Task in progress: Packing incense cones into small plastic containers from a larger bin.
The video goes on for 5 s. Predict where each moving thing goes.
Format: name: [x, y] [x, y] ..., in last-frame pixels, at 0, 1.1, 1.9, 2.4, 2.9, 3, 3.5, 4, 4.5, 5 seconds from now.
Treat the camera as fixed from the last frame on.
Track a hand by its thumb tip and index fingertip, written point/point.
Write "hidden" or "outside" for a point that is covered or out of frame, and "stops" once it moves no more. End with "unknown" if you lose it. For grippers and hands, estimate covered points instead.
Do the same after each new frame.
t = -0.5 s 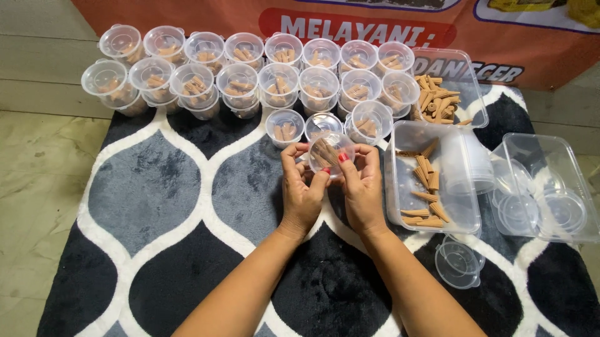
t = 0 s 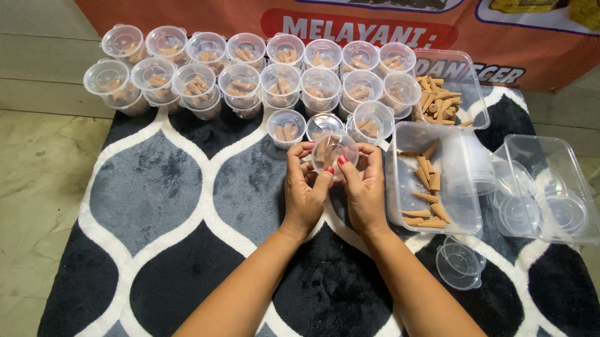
small clear lidded cup of incense cones: [334, 157] [331, 160] [333, 164] [330, 164] [329, 170] [330, 163] [330, 166] [330, 164] stops
left hand: [331, 169]/[316, 148] [322, 175]/[309, 146] [315, 161]/[316, 148] [314, 158]/[318, 146] [315, 161]/[323, 152] [318, 165]/[316, 149] stops
right hand: [342, 155]/[350, 147] [343, 155]/[347, 151] [343, 158]/[348, 153] [332, 161]/[342, 152] [340, 157]/[341, 160] [344, 155]/[342, 161] [342, 155]/[342, 158] [341, 157]/[342, 153] [340, 156]/[345, 151] [332, 160]/[339, 147]

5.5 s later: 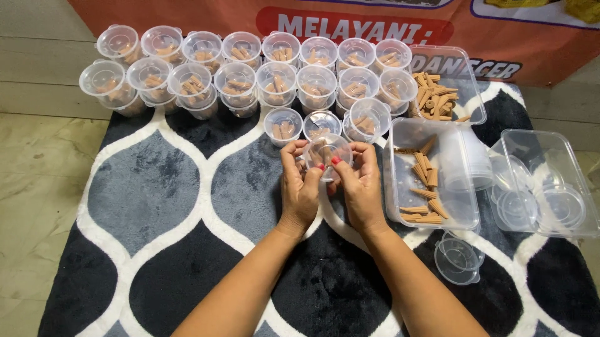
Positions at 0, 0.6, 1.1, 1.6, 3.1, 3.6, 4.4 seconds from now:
small clear lidded cup of incense cones: [328, 157] [333, 157] [335, 158] [333, 160] [327, 132] [325, 121] [326, 118]
left hand: [316, 167]/[305, 143] [318, 167]/[309, 151] [321, 165]/[314, 151] [323, 170]/[312, 152] [319, 163]/[306, 134] [308, 161]/[304, 131] [326, 164]/[326, 174]
right hand: [336, 156]/[343, 147] [339, 155]/[347, 144] [334, 153]/[339, 146] [335, 154]/[340, 152] [338, 152]/[341, 135] [338, 158]/[337, 137] [332, 166]/[330, 169]

